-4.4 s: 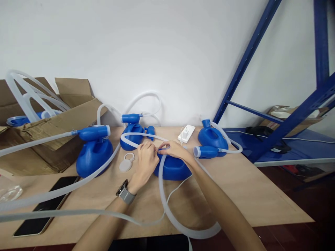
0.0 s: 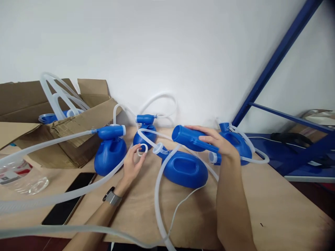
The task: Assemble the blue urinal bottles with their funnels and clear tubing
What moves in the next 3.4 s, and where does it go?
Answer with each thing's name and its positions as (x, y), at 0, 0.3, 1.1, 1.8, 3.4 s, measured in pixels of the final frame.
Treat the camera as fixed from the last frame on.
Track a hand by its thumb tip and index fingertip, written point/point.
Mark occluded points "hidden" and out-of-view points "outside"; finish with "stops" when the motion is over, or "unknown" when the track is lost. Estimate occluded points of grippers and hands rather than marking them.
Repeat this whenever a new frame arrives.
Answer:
blue funnel with handle: (192, 138) (182, 142) (191, 140) (187, 141) (186, 135)
white plastic ring: (142, 149) (163, 140) (173, 137) (170, 139) (169, 128)
left hand: (144, 154)/(141, 146) (161, 143)/(161, 128) (175, 145)/(176, 128) (175, 147)/(173, 131) (141, 179)/(145, 170)
right hand: (196, 138)/(186, 129) (184, 135)/(172, 133) (188, 133)/(178, 132) (184, 132)/(175, 133) (192, 116)/(175, 125)

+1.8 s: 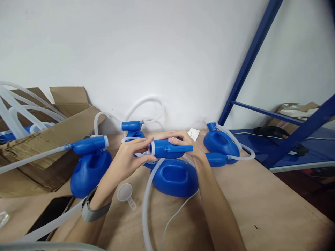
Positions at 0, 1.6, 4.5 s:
blue funnel with handle: (170, 149) (170, 142) (158, 149)
white plastic ring: (153, 148) (153, 135) hidden
translucent lid with tab: (125, 192) (126, 189) (140, 144)
left hand: (158, 157)/(156, 138) (127, 195)/(131, 184) (158, 141)/(159, 126)
right hand: (167, 140)/(159, 141) (175, 121)/(160, 131) (160, 128)/(154, 135)

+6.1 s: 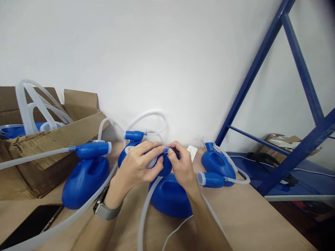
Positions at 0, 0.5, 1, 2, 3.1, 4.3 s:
blue funnel with handle: (163, 164) (166, 163) (166, 160) (170, 161) (136, 155) (142, 152)
translucent lid with tab: (152, 161) (154, 162) (152, 158) hidden (123, 148) (120, 149)
clear corrugated tube: (141, 227) (141, 227) (141, 227) (141, 227) (142, 231) (196, 231)
left hand: (160, 156)/(167, 151) (163, 156)/(169, 152) (163, 151)/(164, 151) (161, 152)/(171, 145) (140, 150)/(137, 137) (139, 148)/(137, 139)
right hand: (168, 148)/(165, 152) (171, 148)/(168, 151) (168, 152)/(166, 151) (169, 155)/(169, 156) (166, 167)/(164, 164) (165, 160)/(157, 158)

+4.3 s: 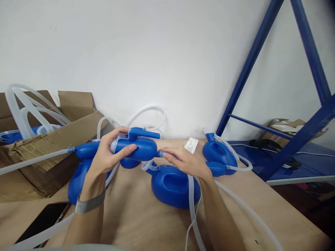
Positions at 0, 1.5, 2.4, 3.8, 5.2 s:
blue funnel with handle: (138, 147) (119, 136) (121, 140) (112, 141) (137, 153)
translucent lid with tab: (115, 146) (92, 137) (95, 139) (82, 140) (108, 153)
clear corrugated tube: (194, 220) (168, 211) (175, 213) (171, 215) (174, 214)
left hand: (134, 144)/(132, 135) (108, 127)/(101, 127) (112, 131)/(107, 129) (103, 134)/(96, 130) (132, 147)/(129, 143)
right hand: (162, 154)/(154, 152) (168, 177)/(155, 161) (175, 176)/(161, 152) (152, 155)/(153, 147) (156, 145)/(151, 147)

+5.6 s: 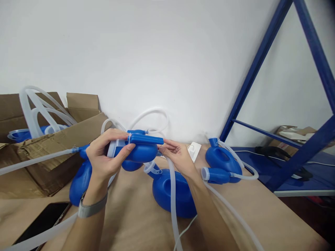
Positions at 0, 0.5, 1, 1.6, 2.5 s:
blue funnel with handle: (139, 150) (139, 152) (139, 150) (145, 150) (146, 150)
translucent lid with tab: (113, 149) (112, 149) (113, 148) (123, 147) (123, 146)
left hand: (132, 142)/(128, 140) (133, 142)/(130, 140) (133, 142)/(130, 140) (140, 143)/(138, 141) (142, 141)/(138, 140)
right hand: (158, 147)/(155, 140) (163, 151)/(160, 144) (165, 149)/(158, 152) (163, 147)/(158, 145) (158, 148)/(154, 149)

